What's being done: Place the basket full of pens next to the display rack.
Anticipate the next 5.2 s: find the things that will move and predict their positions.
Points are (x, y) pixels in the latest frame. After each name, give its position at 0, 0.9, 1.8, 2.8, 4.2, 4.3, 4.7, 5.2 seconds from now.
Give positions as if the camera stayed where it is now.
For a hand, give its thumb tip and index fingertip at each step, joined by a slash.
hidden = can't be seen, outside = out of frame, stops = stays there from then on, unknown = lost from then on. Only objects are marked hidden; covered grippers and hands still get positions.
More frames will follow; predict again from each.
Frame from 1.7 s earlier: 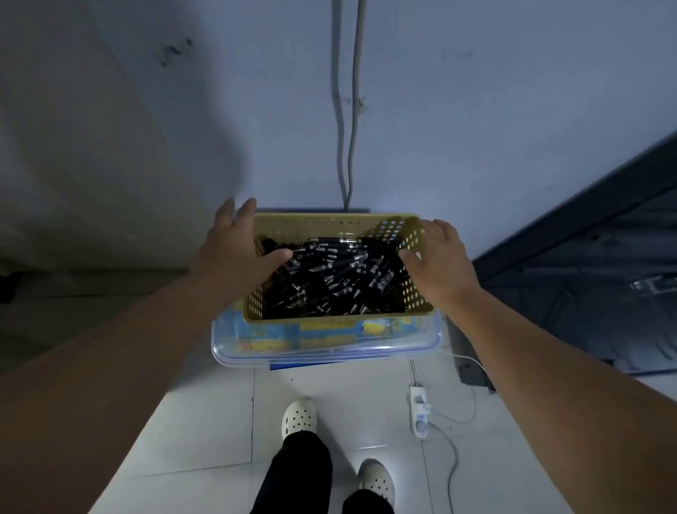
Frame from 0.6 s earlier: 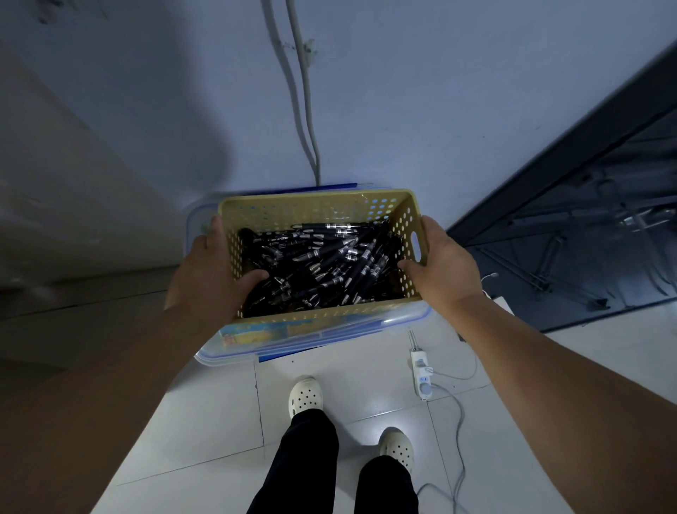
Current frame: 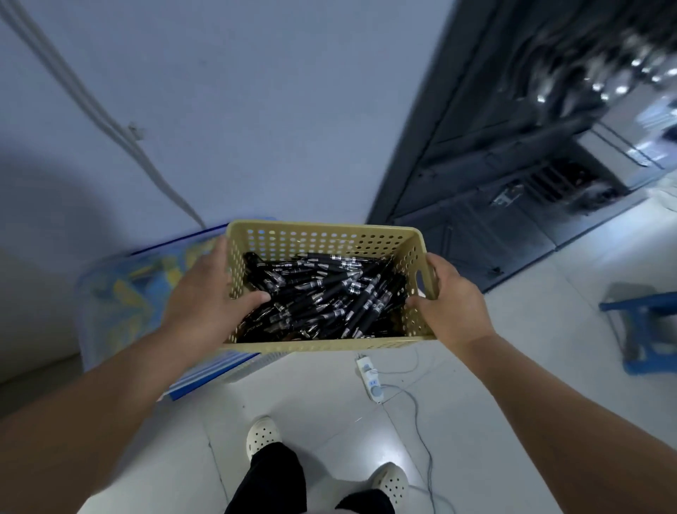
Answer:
yellow perforated basket of pens: (330, 286) outside outside outside outside outside outside outside
left hand: (278, 295)/(239, 230) (656, 325)/(639, 238) outside outside outside outside outside outside
right hand: (416, 297)/(436, 253) outside outside outside outside outside outside outside

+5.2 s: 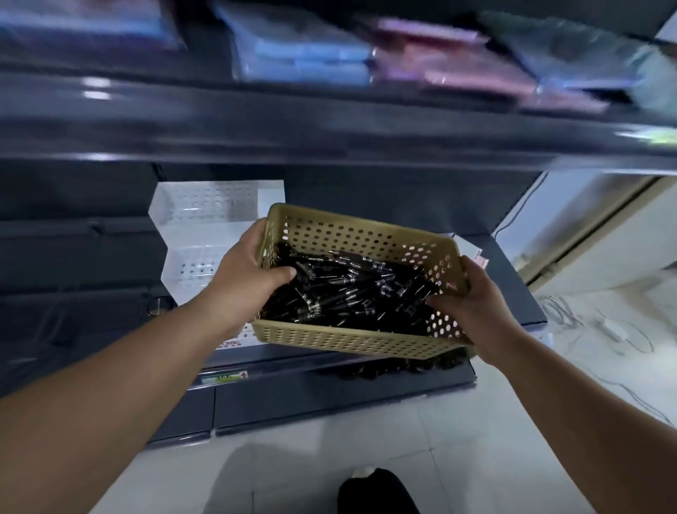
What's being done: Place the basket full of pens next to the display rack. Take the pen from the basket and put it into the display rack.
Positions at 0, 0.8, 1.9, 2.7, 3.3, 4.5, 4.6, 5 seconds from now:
yellow perforated basket of pens: (362, 284) (368, 329) (361, 297) (358, 302) (353, 307) stops
left hand: (292, 273)/(285, 224) (306, 348)/(306, 309) (317, 300)/(316, 270) (316, 310)/(288, 277) (318, 319)/(306, 280) (297, 332)/(274, 278) (298, 338)/(279, 284) (278, 353)/(254, 301)
right hand: (422, 302)/(438, 259) (431, 340)/(435, 312) (407, 295)/(411, 281) (398, 290)/(408, 280) (364, 295)/(385, 269) (331, 309)/(333, 305) (331, 306)/(332, 303) (305, 307)/(307, 304)

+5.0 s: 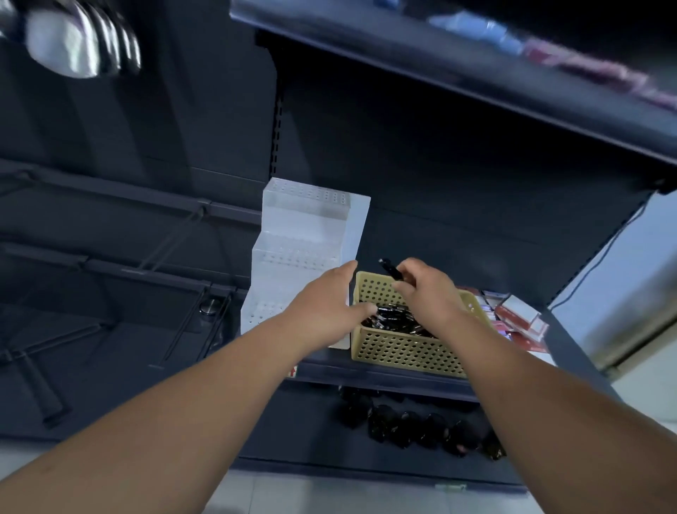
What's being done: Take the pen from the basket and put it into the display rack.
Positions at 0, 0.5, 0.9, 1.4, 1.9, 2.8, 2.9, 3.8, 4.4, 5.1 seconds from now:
black gel pen: (391, 270) (329, 295) (263, 274) (247, 229) (293, 194) (268, 222) stops
left hand: (375, 297)/(355, 254) (324, 261)/(336, 267) (257, 254)/(268, 248) (251, 203)/(257, 207) (257, 228)/(253, 213) (250, 256)/(256, 238) (249, 257)/(256, 239) (365, 284)/(358, 255) (382, 304)/(376, 279) (396, 308)/(383, 259)
right hand: (392, 280)/(394, 278) (354, 288)/(361, 286) (354, 285)/(355, 289) (313, 241)/(311, 233) (290, 198)/(290, 197) (267, 219)/(273, 225) (267, 219)/(272, 225) (392, 334)/(393, 309) (393, 338)/(386, 319) (407, 289)/(413, 277)

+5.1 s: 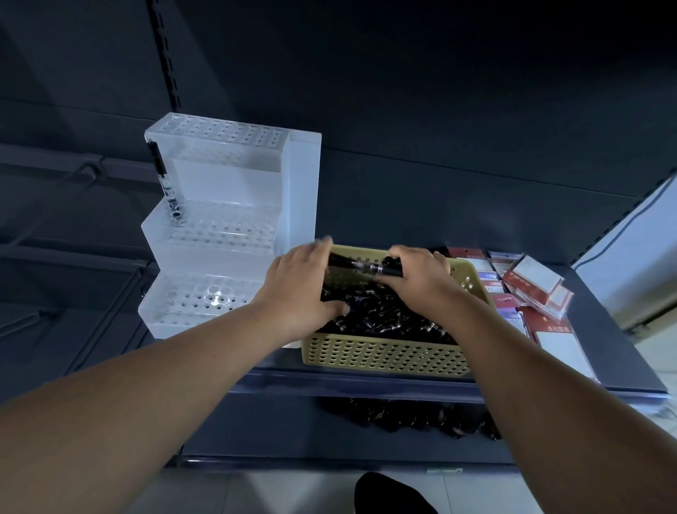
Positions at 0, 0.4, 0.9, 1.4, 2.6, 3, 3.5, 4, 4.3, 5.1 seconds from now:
white tiered pen display rack: (233, 228) (233, 228) (233, 228) (233, 228) (233, 228) (233, 228) (233, 228) (233, 228) (233, 228) (213, 254)
black gel pen: hidden hidden hidden outside outside outside (48, 114) (83, 159) (70, 161) (73, 177)
black gel pen: hidden hidden hidden hidden (49, 118) (51, 137) (98, 159) (103, 170) (114, 177) (137, 193)
small bunch of black pens: (365, 265) (352, 225) (260, 216) (192, 256) outside (22, 225) (68, 230) (71, 237) (86, 240) (97, 246)
left hand: (352, 301)/(334, 228) (386, 221)/(362, 247) (265, 191)/(281, 199) (229, 219)/(250, 244) (28, 186)/(42, 190) (42, 197)/(58, 188) (85, 206)/(104, 201) (89, 215)/(105, 209) (104, 218)/(117, 212) (121, 235)/(136, 229)
right hand: (375, 267)/(386, 248) (367, 241)/(376, 236) (353, 238)/(358, 233) (246, 117)/(244, 126) (169, 109)/(159, 103) (169, 103)/(172, 115) (170, 133)/(179, 146) (188, 168)/(188, 177) (173, 170)/(182, 176) (245, 243)/(273, 224)

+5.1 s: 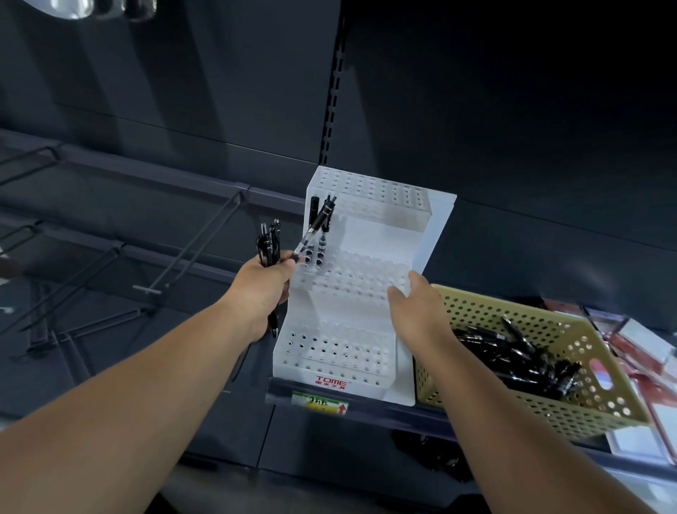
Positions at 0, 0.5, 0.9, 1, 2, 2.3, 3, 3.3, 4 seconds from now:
black gel pen: (313, 229) (348, 233) (336, 228) (336, 222) (336, 235) (337, 235) (338, 227) stops
black gel pen: hidden hidden hidden hidden hidden hidden hidden (336, 245) (368, 217)
black gel pen: hidden hidden hidden hidden hidden hidden hidden (308, 242) (289, 248)
small bunch of black pens: (271, 270) (292, 270) (283, 269) (280, 263) (281, 244) (281, 244) (306, 247) hidden hidden
left hand: (289, 262)/(303, 259) (315, 261)/(319, 256) (310, 255)/(323, 260) (302, 248)/(314, 251) (294, 249)/(305, 246) (295, 251)/(308, 243) (330, 254)/(329, 269) (332, 249)/(337, 257) (304, 231)/(309, 243)
right hand: (397, 283)/(413, 265) (342, 233)/(338, 224) (352, 211)/(348, 211) (358, 198)/(355, 198) (343, 216)/(344, 227) (345, 216)/(345, 227) (320, 241)/(313, 242) (339, 221)/(341, 228) (369, 201)/(372, 201)

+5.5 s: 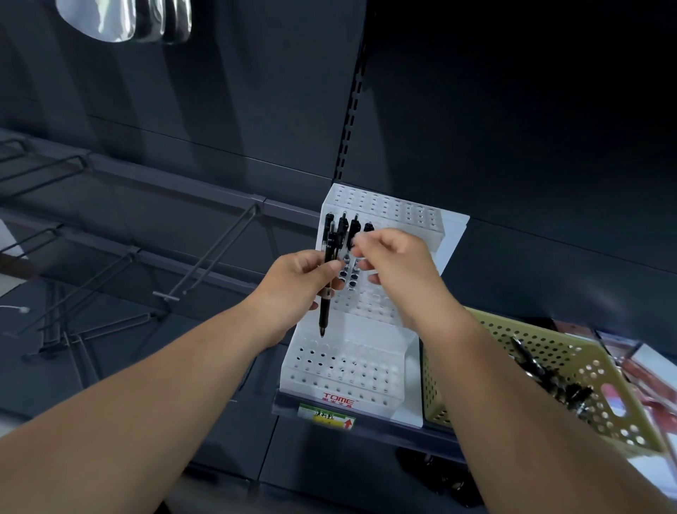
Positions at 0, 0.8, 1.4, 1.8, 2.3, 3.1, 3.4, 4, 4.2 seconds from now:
black gel pen: (328, 284) (403, 224) (374, 255) stops
handful of black pens: hidden hidden hidden hidden hidden hidden hidden (502, 313) (547, 302)
left hand: (338, 260)/(349, 264) (357, 294)/(350, 265) (353, 310)/(352, 268) (356, 309)/(351, 274) (439, 318)/(432, 273) (471, 339)/(464, 297) (465, 336)/(458, 295) (472, 331)/(461, 293) (481, 324)/(469, 292)
right hand: (360, 235)/(354, 244) (415, 204)/(411, 203) (382, 234)/(380, 239) (380, 234)/(380, 239) (469, 309)/(469, 295) (455, 373)/(457, 341) (450, 381)/(455, 359) (483, 321)/(475, 314) (521, 295)/(523, 291)

